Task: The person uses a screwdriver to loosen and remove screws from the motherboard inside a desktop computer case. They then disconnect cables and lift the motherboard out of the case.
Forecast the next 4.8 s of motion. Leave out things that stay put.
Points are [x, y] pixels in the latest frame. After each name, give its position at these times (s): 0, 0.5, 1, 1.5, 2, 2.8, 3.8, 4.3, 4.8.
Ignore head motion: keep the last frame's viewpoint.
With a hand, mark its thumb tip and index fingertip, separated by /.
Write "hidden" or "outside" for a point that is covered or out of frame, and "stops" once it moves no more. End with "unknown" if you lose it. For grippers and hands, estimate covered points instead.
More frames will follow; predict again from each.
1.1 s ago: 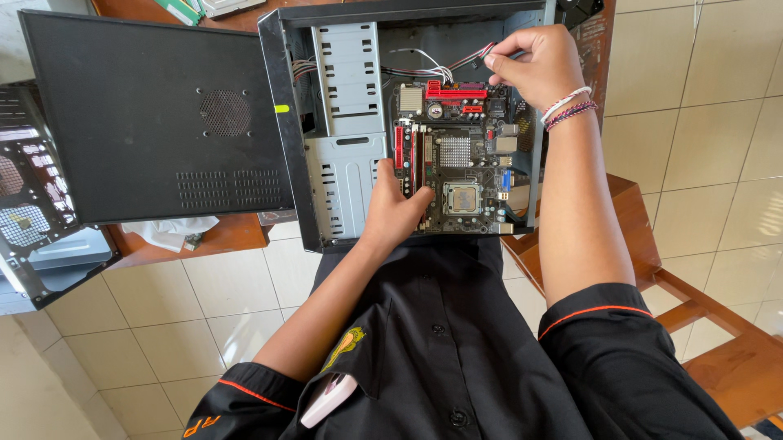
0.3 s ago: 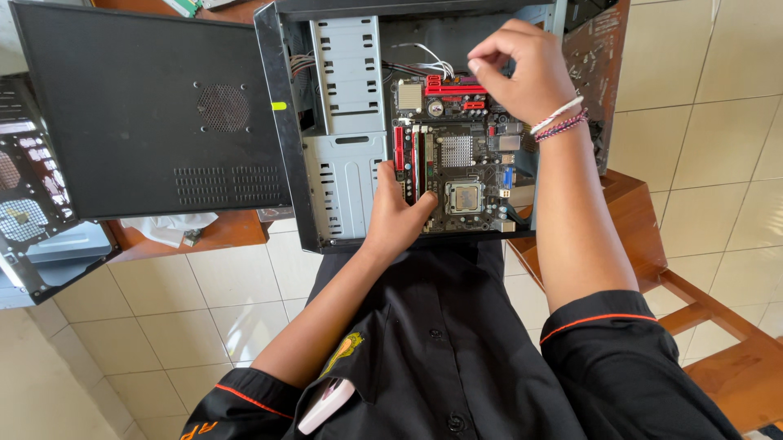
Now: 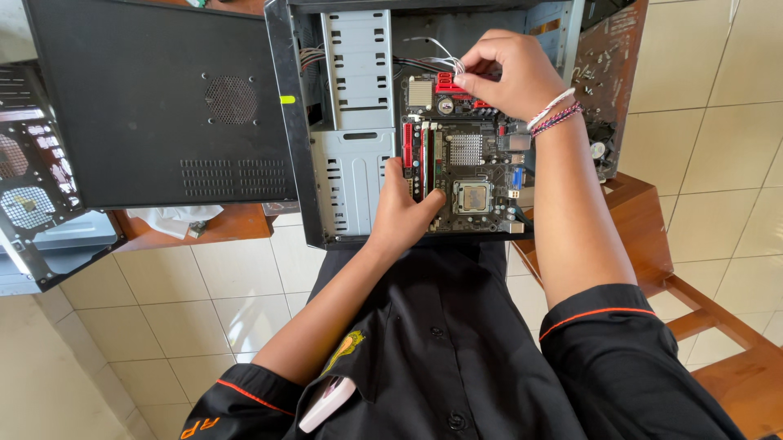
left hand: [437, 192]/[414, 178] [440, 184]/[413, 179] [441, 177]/[404, 160] [436, 188]/[416, 176] [436, 189]/[415, 178] [440, 180]/[411, 182] [435, 184]/[413, 179] [431, 183]/[410, 181] [436, 191]/[417, 178]
right hand: [458, 80]/[462, 77] [457, 72]/[469, 76] [465, 59]/[472, 66] [467, 52]/[468, 63] [449, 74]/[456, 78] [450, 69]/[467, 79] [456, 81]/[463, 85] [457, 56]/[463, 62] [464, 59]/[465, 64]

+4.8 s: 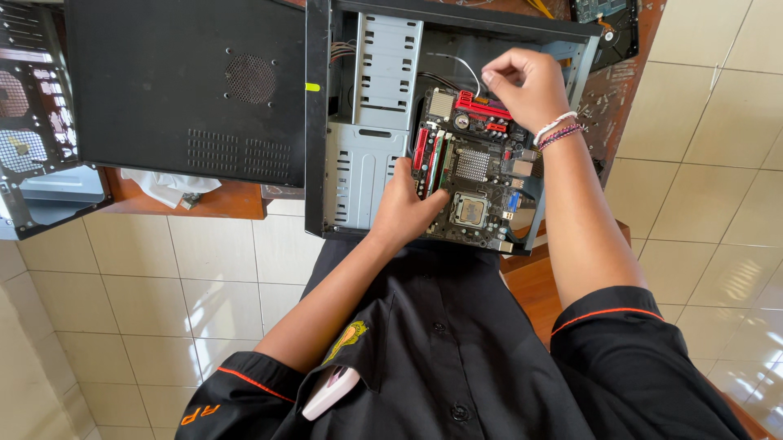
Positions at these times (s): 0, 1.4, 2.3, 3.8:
motherboard with red slots: [472, 169] [469, 171] [466, 172] [440, 167]
left hand: [440, 193]/[423, 179] [442, 196]/[421, 185] [445, 195]/[422, 184] [390, 214]/[376, 185]
right hand: [483, 77]/[483, 82] [481, 94]/[481, 98] [498, 77]/[503, 87] [496, 74]/[494, 89]

